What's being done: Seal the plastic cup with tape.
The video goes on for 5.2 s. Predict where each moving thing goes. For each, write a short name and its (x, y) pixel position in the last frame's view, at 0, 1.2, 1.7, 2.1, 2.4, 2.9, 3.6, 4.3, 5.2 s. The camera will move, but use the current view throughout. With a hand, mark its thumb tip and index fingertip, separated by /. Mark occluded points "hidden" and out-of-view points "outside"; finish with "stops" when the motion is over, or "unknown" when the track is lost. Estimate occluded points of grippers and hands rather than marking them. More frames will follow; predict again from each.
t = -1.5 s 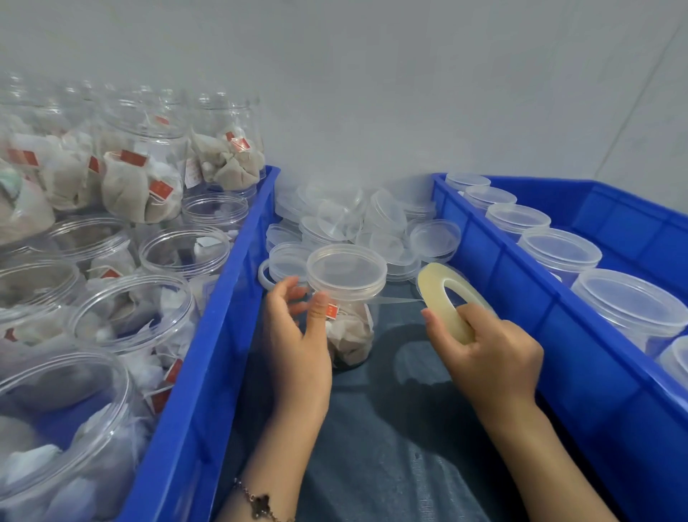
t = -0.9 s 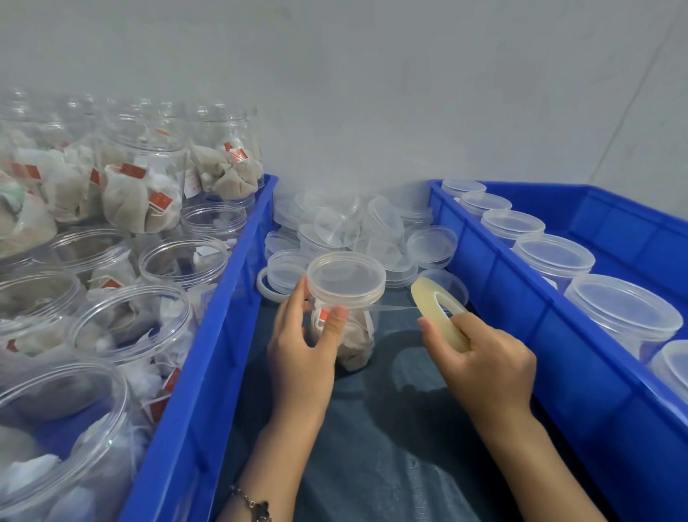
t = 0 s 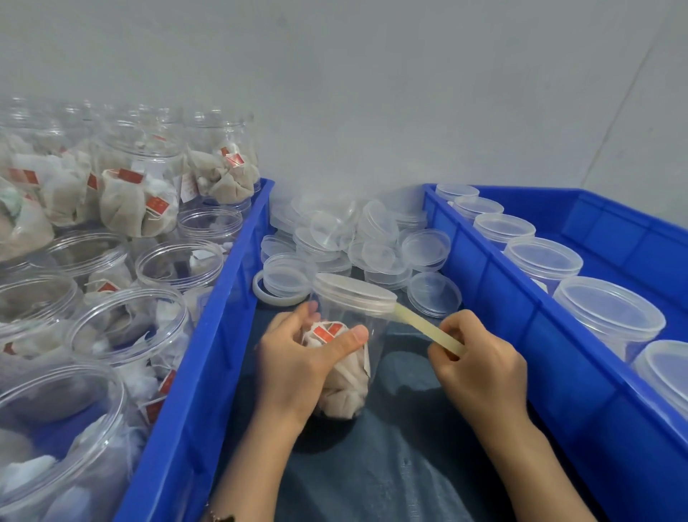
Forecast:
clear lidded plastic cup of tea bags: (347, 347) (393, 379) (367, 348) (315, 332) (319, 334) (282, 325) (364, 369) (372, 384) (327, 360)
roll of clear yellowish tape: (432, 332) (421, 314) (421, 322) (412, 337) (428, 328) (393, 356) (461, 308) (426, 318) (396, 337)
left hand: (365, 335)/(326, 298) (391, 372)/(364, 289) (411, 352)/(353, 288) (363, 327)/(283, 287) (361, 326)/(286, 286) (335, 317)/(243, 295) (402, 370)/(358, 303) (350, 317)/(378, 300) (340, 309)/(323, 300)
right hand: (438, 349)/(445, 340) (413, 353)/(426, 346) (406, 352)/(415, 309) (426, 339)/(427, 314) (457, 321)/(453, 312) (396, 379)/(420, 394) (434, 316)/(476, 363) (413, 328)/(452, 365) (391, 362)/(395, 352)

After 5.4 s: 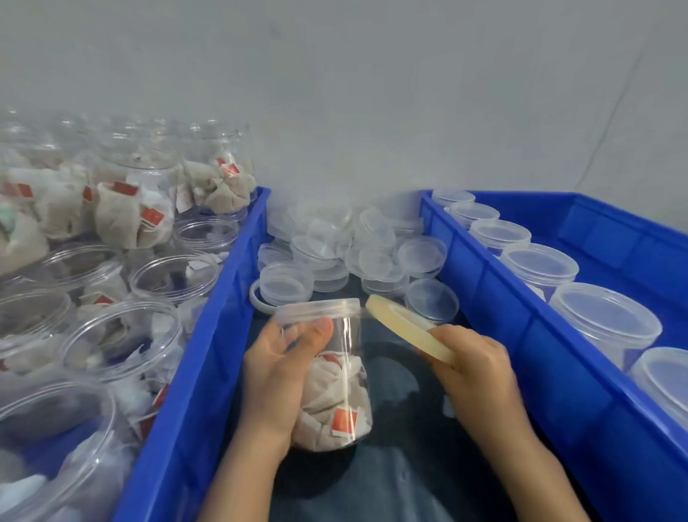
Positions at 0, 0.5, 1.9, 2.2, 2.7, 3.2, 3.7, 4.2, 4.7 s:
clear lidded plastic cup of tea bags: (325, 376) (362, 404) (351, 376) (346, 384) (337, 384) (338, 381) (348, 383) (344, 368) (340, 358)
roll of clear yellowish tape: (411, 330) (421, 320) (422, 373) (422, 394) (456, 347) (448, 331) (466, 329) (431, 309) (422, 301)
left hand: (330, 325)/(323, 307) (362, 365)/(358, 311) (372, 351)/(408, 284) (371, 364)/(398, 318) (398, 347)/(386, 303) (393, 340)/(349, 267) (406, 346)/(367, 279) (376, 328)/(357, 283) (372, 318)/(350, 278)
right hand: (422, 348)/(425, 361) (436, 350)/(432, 352) (405, 404)/(413, 305) (395, 429)/(401, 325) (420, 377)/(421, 277) (410, 344)/(399, 298) (413, 332)/(413, 294) (377, 294)/(370, 267) (368, 284)/(369, 281)

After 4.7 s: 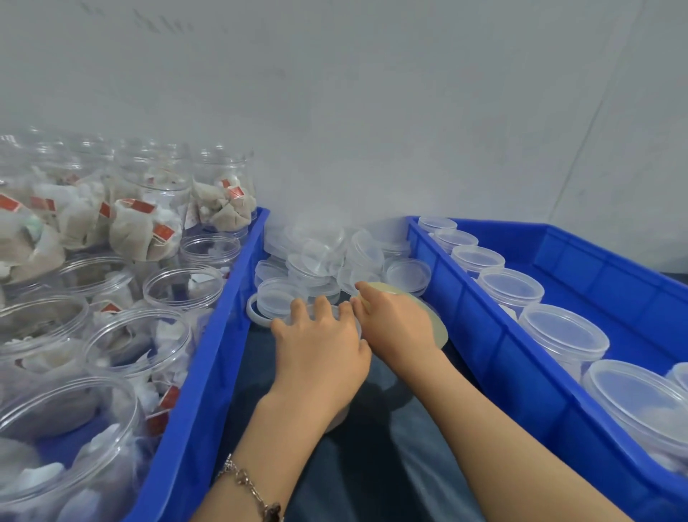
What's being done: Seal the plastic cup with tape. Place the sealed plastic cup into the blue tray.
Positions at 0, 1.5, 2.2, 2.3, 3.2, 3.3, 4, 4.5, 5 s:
clear lidded plastic cup of tea bags: (331, 366) (334, 385) (336, 386) (336, 387) (333, 384) (333, 385) (442, 322) outside (669, 288)
roll of clear yellowish tape: (406, 316) (407, 364) (397, 382) stops
left hand: (361, 329)/(342, 293) (303, 323)/(284, 295) (303, 353)/(315, 335) (303, 352)/(315, 336) (305, 352)/(310, 337) (304, 353)/(310, 338) (411, 281)/(401, 264) outside/(682, 227) (597, 373)/(577, 358)
right hand: (358, 300)/(359, 298) (363, 358)/(369, 367) (374, 341)/(361, 342) (374, 341)/(363, 344) (360, 328)/(364, 332) (360, 323)/(352, 333) (442, 319)/(439, 259) (685, 254)/outside (651, 272)/outside

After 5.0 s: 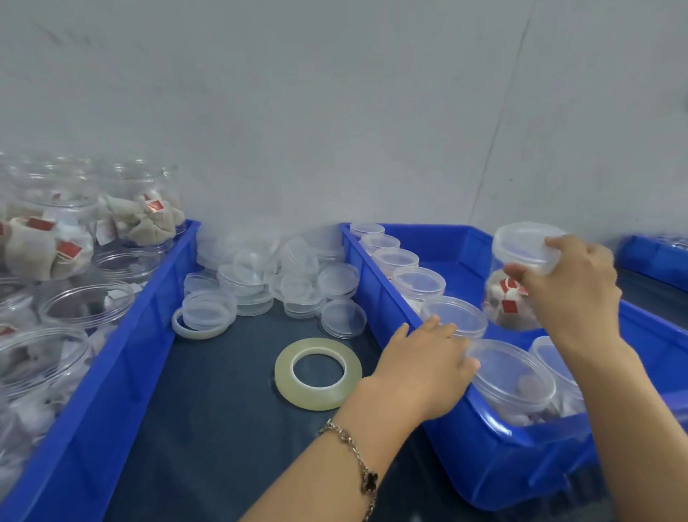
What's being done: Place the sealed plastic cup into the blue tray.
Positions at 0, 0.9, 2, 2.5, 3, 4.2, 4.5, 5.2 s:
clear lidded plastic cup of tea bags: (521, 276) (488, 324) stops
clear plastic cup of tea bags: (49, 231) (49, 231) (72, 187) (236, 278) (236, 341) stops
round translucent plastic lid: (343, 316) (343, 316) (343, 316) (343, 316) (336, 316) (235, 309) (232, 311) (226, 311)
left hand: (468, 351)/(461, 341) (206, 321)/(214, 324) (52, 199)/outside (231, 284)/(199, 276) (272, 347)/(200, 325) (274, 351)/(202, 317) (272, 352)/(210, 316) (270, 351)/(218, 322)
right hand: (510, 263)/(547, 241) (206, 292)/(204, 339) (74, 216)/(61, 192) (266, 283)/(251, 277) (338, 312)/(338, 299) (220, 330)/(206, 306) (223, 332)/(204, 311) (179, 329)/(177, 304)

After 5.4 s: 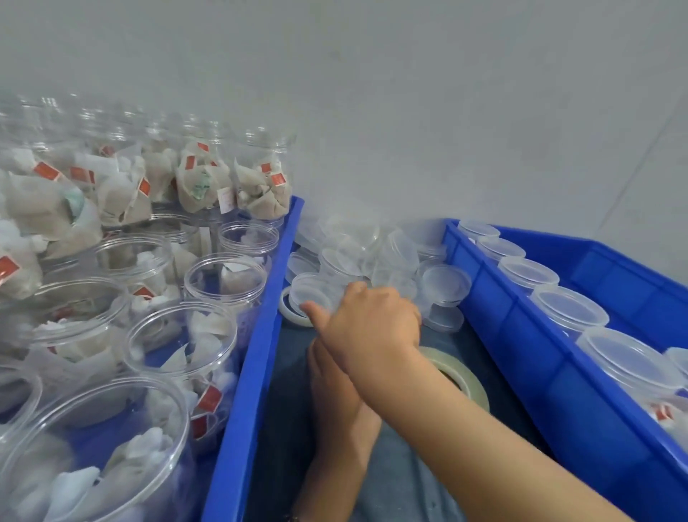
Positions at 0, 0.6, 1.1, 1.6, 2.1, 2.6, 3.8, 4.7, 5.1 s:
roll of clear yellowish tape: (449, 383) (449, 383) (444, 392) (454, 387) (451, 387) (477, 372) (474, 363) (470, 352) (451, 348)
clear plastic cup of tea bags: (362, 343) (361, 342) (361, 341) (370, 349) (370, 349) (370, 349) (369, 351) (419, 401) (447, 421)
round translucent plastic lid: (360, 310) (362, 314) (364, 316) (370, 318) (370, 318) (370, 318) (372, 317) (434, 345) (466, 366)
left hand: (368, 342)/(353, 340) (357, 365)/(327, 323) (398, 361)/(313, 307) (434, 389)/(415, 346) (414, 377)/(405, 383) (378, 351)/(366, 358) (360, 339)/(366, 311) (444, 425)/(404, 333) (475, 413)/(432, 338)
right hand: (305, 309)/(363, 298) (321, 313)/(332, 293) (391, 410)/(408, 370) (443, 391)/(448, 407) (436, 401)/(442, 394) (443, 376)/(471, 405) (435, 361)/(455, 382) (478, 373)/(483, 380) (434, 372)/(453, 384)

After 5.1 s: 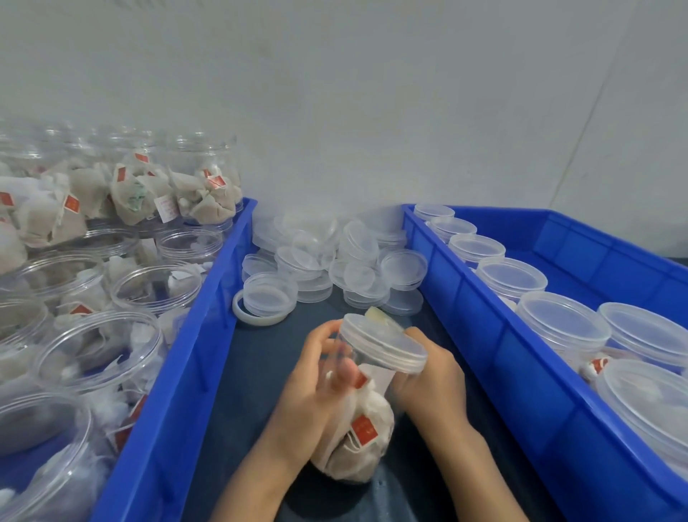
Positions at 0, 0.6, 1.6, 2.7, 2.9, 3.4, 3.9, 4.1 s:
roll of clear yellowish tape: (389, 328) (394, 328) hidden (400, 351) (414, 368) (422, 320) (421, 308) (441, 318)
clear plastic cup of tea bags: (365, 398) (355, 368) (376, 401) (341, 379) (338, 385) (335, 386) (372, 383) (374, 366)
round translucent plastic lid: (383, 342) (362, 329) (387, 333) (347, 325) (350, 330) (342, 316) (384, 323) (369, 328)
left hand: (376, 386)/(362, 320) (409, 406)/(321, 326) (402, 423)/(382, 333) (399, 365)/(301, 281) (382, 367)/(313, 287) (349, 381)/(330, 365) (357, 347)/(332, 277) (371, 334)/(357, 286)
right hand: (379, 354)/(395, 364) (375, 358)/(393, 359) (427, 340)/(430, 358) (387, 407)/(373, 336) (395, 402)/(387, 343) (416, 334)/(445, 337) (426, 331)/(438, 341) (421, 334)/(426, 316)

